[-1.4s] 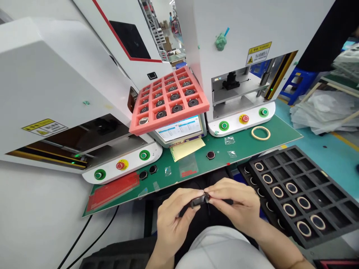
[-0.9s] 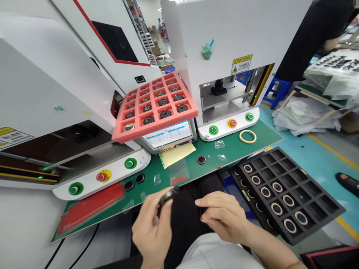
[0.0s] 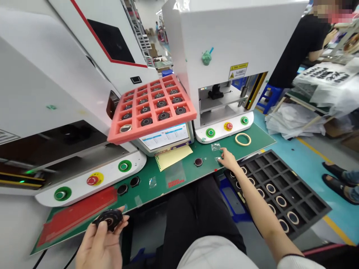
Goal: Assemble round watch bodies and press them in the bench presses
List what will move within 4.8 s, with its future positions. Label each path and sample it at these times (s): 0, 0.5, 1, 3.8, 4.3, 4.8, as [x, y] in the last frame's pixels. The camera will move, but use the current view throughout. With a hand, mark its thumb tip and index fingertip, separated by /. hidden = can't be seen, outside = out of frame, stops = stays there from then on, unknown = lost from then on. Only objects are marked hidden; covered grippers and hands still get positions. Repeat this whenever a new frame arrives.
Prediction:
round black watch body: [109, 220] [134, 211] [170, 196] hidden hidden outside
small clear plastic film: [219, 160] [216, 156] [163, 213] hidden hidden hidden
left hand: [108, 216]/[109, 220] [138, 207]/[138, 204] [178, 190]/[180, 188] unknown
right hand: [217, 154]/[219, 151] [214, 152]/[218, 147] [186, 197]/[191, 177] [248, 215]/[246, 208] outside unknown

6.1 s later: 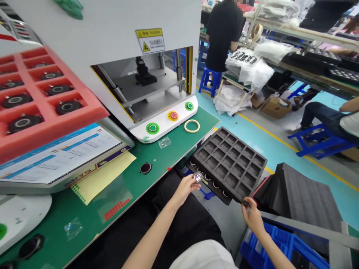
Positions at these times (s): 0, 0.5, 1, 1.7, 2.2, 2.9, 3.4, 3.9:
round black watch body: [198, 177] [205, 159] [190, 162] stops
black foam compartment tray: [229, 163] [231, 163] [228, 166] [221, 170] [210, 191] stops
round black watch body: hidden hidden hidden hidden [171, 172] outside hidden hidden
left hand: [199, 177]/[201, 179] [207, 156]/[205, 155] [191, 177]/[194, 169] [124, 245]/[131, 236] [132, 243]/[140, 234] outside unknown
right hand: [243, 204]/[246, 198] [250, 204]/[253, 197] unknown

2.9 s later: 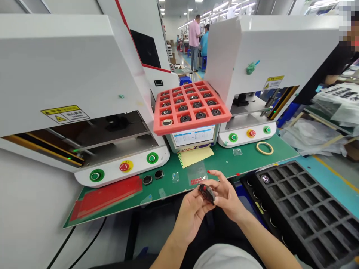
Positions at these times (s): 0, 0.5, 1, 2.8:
round black watch body: [206, 194] [215, 216] [217, 223] [211, 218]
left hand: [205, 198]/[213, 191] [214, 224]/[216, 210] [205, 233]/[218, 218] [212, 217]/[212, 212]
right hand: [215, 201]/[209, 173] [230, 213]/[239, 201] [231, 223]/[242, 207] [237, 230]/[246, 240]

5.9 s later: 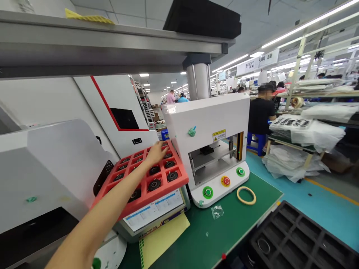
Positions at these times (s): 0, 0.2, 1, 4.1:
left hand: [170, 145]/[168, 142] [166, 165]/[168, 157] outside unknown

